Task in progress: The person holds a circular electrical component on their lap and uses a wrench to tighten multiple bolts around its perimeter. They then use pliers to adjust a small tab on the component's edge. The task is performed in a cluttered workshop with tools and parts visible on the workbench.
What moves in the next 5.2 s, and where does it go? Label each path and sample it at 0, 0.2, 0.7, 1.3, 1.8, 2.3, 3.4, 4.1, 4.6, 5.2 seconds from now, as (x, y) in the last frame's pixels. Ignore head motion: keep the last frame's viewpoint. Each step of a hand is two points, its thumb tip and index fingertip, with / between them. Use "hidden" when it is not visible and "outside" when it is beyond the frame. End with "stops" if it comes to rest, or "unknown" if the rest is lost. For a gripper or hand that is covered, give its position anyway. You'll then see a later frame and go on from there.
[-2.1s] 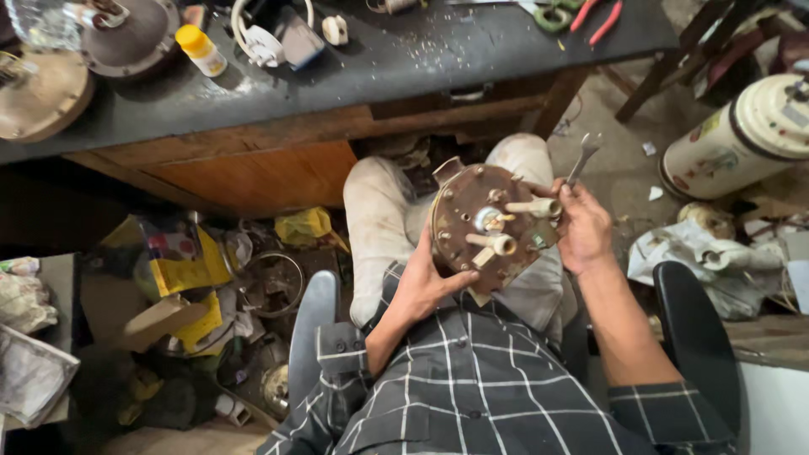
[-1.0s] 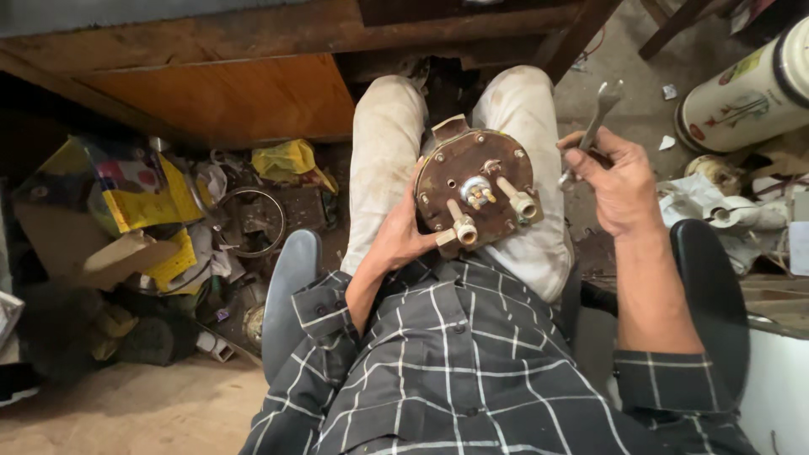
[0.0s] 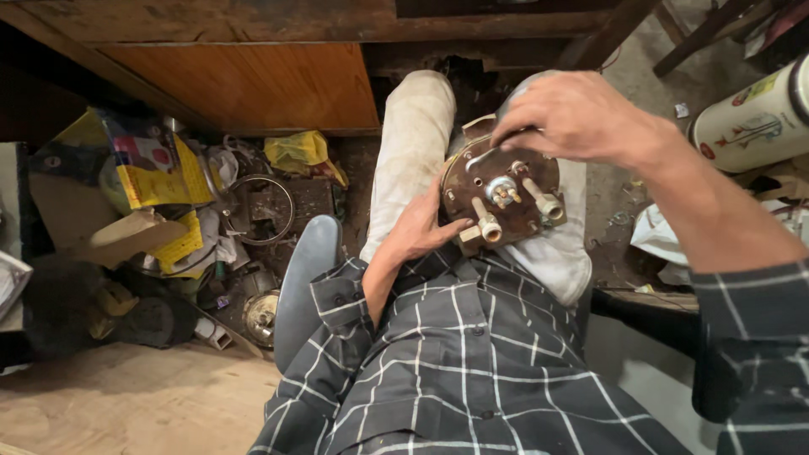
round brown metal heater unit with pipes: (501, 188) (500, 191) (501, 186) (498, 188) (497, 186) (500, 184) (520, 176) (529, 173) (520, 176) (523, 172)
steel combination wrench: (503, 142) (475, 138) (459, 134) (448, 142) (513, 155) (520, 153) (597, 142) (550, 90) (623, 137) (543, 94)
left hand: (469, 224)/(450, 159) (469, 225)/(450, 156) (468, 226)/(455, 158) (469, 214)/(438, 135) (471, 196)/(447, 132) (481, 185)/(446, 120) (512, 160)/(488, 76) (524, 157)/(504, 66) (511, 161)/(486, 75) (512, 155)/(490, 67)
right hand: (506, 150)/(497, 134) (493, 135)/(483, 132) (468, 125)/(472, 116) (463, 129)/(475, 123) (519, 152)/(523, 151) (528, 153)/(526, 151) (607, 158)/(593, 146) (575, 83)/(571, 77) (622, 139)/(605, 149) (571, 85)/(572, 82)

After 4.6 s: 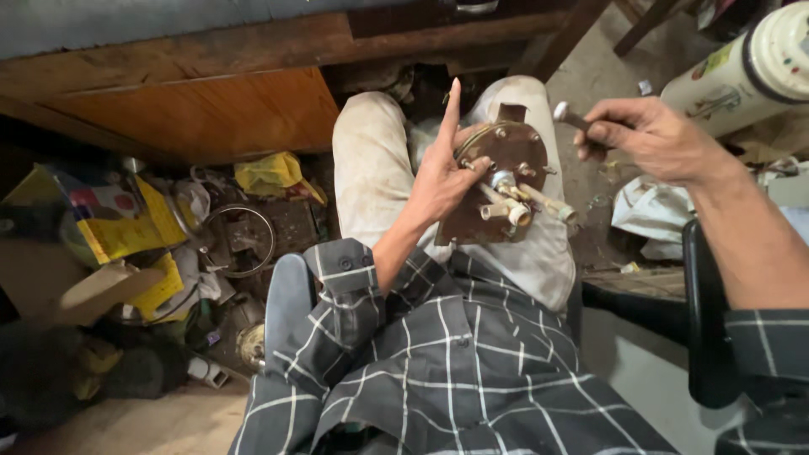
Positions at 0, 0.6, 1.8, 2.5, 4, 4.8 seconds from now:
steel combination wrench: (592, 129) (508, 101) (537, 110) hidden (537, 106) (512, 102)
right hand: (591, 131)/(576, 142) (534, 89)/(534, 86) (568, 103)/(556, 88) (505, 105)/(502, 95) (555, 101)/(549, 81) (534, 95)/(533, 78)

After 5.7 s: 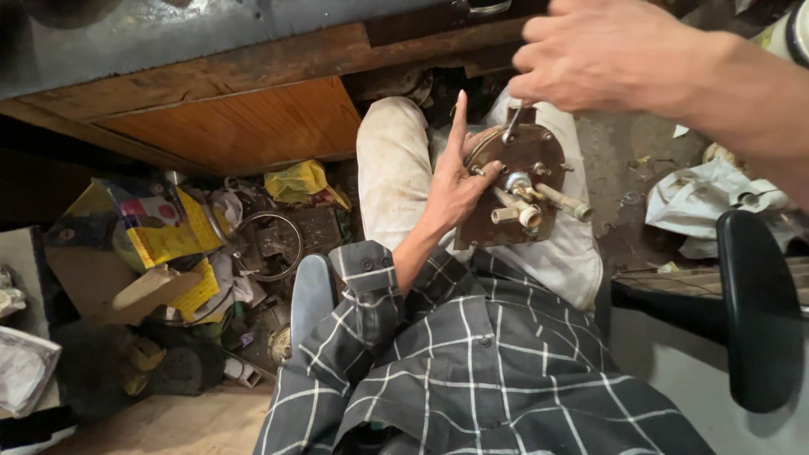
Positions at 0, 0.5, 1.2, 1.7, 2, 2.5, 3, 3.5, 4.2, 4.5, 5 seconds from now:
steel combination wrench: (518, 111) (524, 112) (539, 118) (514, 103) (514, 106) (554, 133) (528, 113) (529, 106) (549, 138) (560, 112) (522, 128)
left hand: (497, 166)/(458, 94) (499, 170)/(456, 97) (497, 168)/(456, 96) (497, 167)/(456, 95) (498, 169)/(457, 96) (502, 173)/(463, 100) (498, 169)/(458, 95) (499, 171)/(461, 97) (500, 173)/(461, 98) (498, 165)/(459, 90) (490, 187)/(472, 94)
right hand: (557, 89)/(548, 83) (543, 101)/(547, 87) (556, 112)/(554, 98) (531, 87)/(523, 81) (531, 90)/(526, 81) (558, 136)/(569, 135) (542, 109)/(546, 92) (530, 116)/(538, 93) (532, 151)/(560, 133) (548, 127)/(564, 107) (522, 141)/(520, 116)

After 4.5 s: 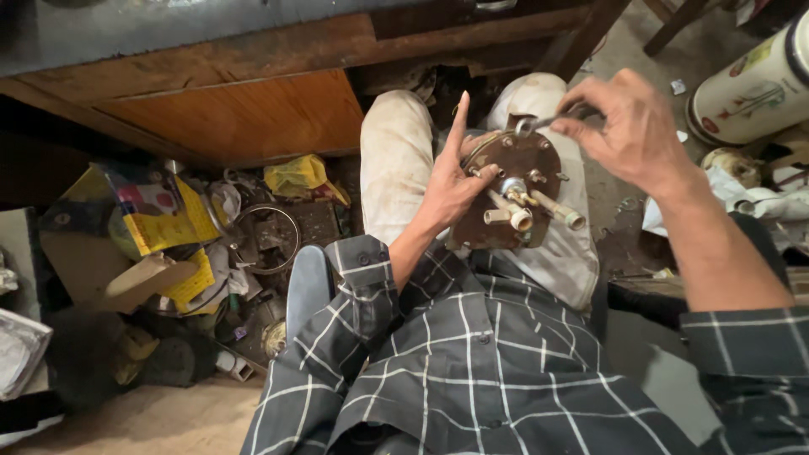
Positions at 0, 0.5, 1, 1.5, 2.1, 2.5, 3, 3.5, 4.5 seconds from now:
round brown metal heater unit with pipes: (509, 186) (509, 189) (506, 189) (501, 190) (490, 192) stops
steel combination wrench: (560, 118) (522, 132) (584, 134) (564, 129) (564, 182) (531, 135) (512, 141) (556, 178) (514, 141)
left hand: (496, 168)/(461, 93) (488, 189)/(474, 96) (499, 181)/(480, 99) (488, 171)/(472, 96) (492, 143)/(505, 116) (499, 157)/(514, 120) (499, 153)/(509, 120) (503, 153)/(517, 119) (501, 146)/(512, 128)
right hand: (548, 132)/(564, 113) (521, 145)/(520, 120) (583, 141)/(585, 128) (568, 130)/(571, 118) (564, 177)/(555, 169) (532, 143)/(542, 129) (524, 129)/(534, 126) (546, 173)/(543, 170) (516, 124)/(528, 123)

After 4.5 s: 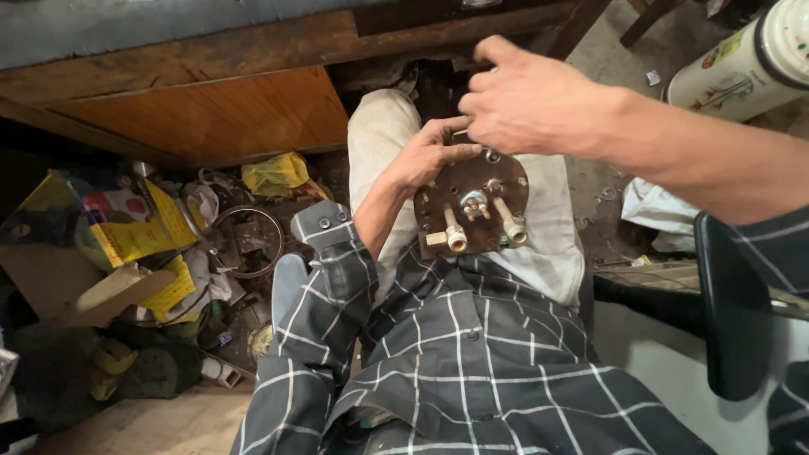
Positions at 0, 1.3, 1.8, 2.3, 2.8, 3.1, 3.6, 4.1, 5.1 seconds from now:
steel combination wrench: (492, 149) (529, 144) (530, 151) (531, 158) (527, 141) (502, 136) (501, 137) (527, 163) (496, 142)
right hand: (493, 132)/(504, 131) (528, 150)/(533, 140) (481, 139)/(500, 136) (524, 156)/(534, 154) (531, 150)/(534, 138) (508, 132)/(510, 126) (512, 141)/(507, 124) (521, 166)/(520, 151) (516, 138)/(519, 133)

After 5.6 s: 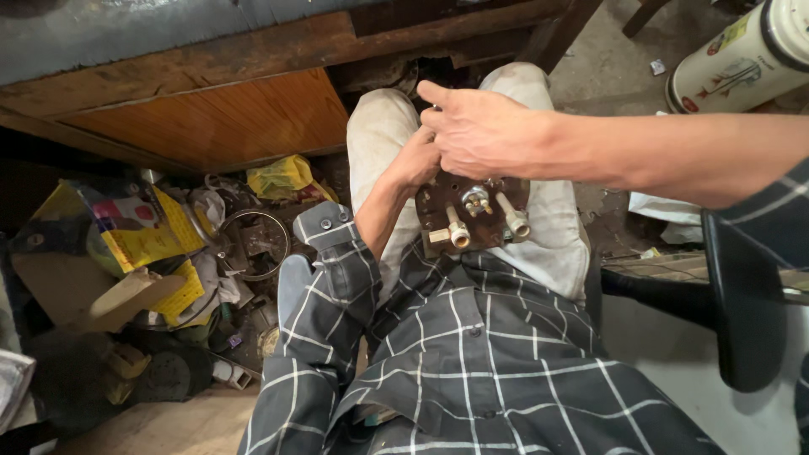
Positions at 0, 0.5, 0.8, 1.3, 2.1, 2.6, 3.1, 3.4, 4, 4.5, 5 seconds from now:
steel combination wrench: (494, 142) (492, 146) (491, 148) (488, 142) (527, 142) (507, 132) (529, 162) (528, 158) (532, 157) (538, 140) (495, 124)
left hand: (458, 145)/(467, 122) (461, 119)/(479, 117) (478, 146)/(487, 132) (475, 147)/(484, 130) (477, 149)/(489, 119) (478, 148)/(490, 117) (480, 148)/(492, 118) (480, 147)/(490, 116) (480, 144)/(491, 114) (481, 142)/(493, 112) (480, 141)/(491, 119)
right hand: (474, 155)/(483, 145) (453, 156)/(466, 150) (490, 132)/(504, 125) (498, 126)/(504, 121) (524, 145)/(537, 132) (511, 136)/(524, 114) (536, 167)/(529, 152) (535, 163)/(528, 150) (539, 158)/(534, 149) (542, 147)/(557, 134) (500, 118)/(505, 107)

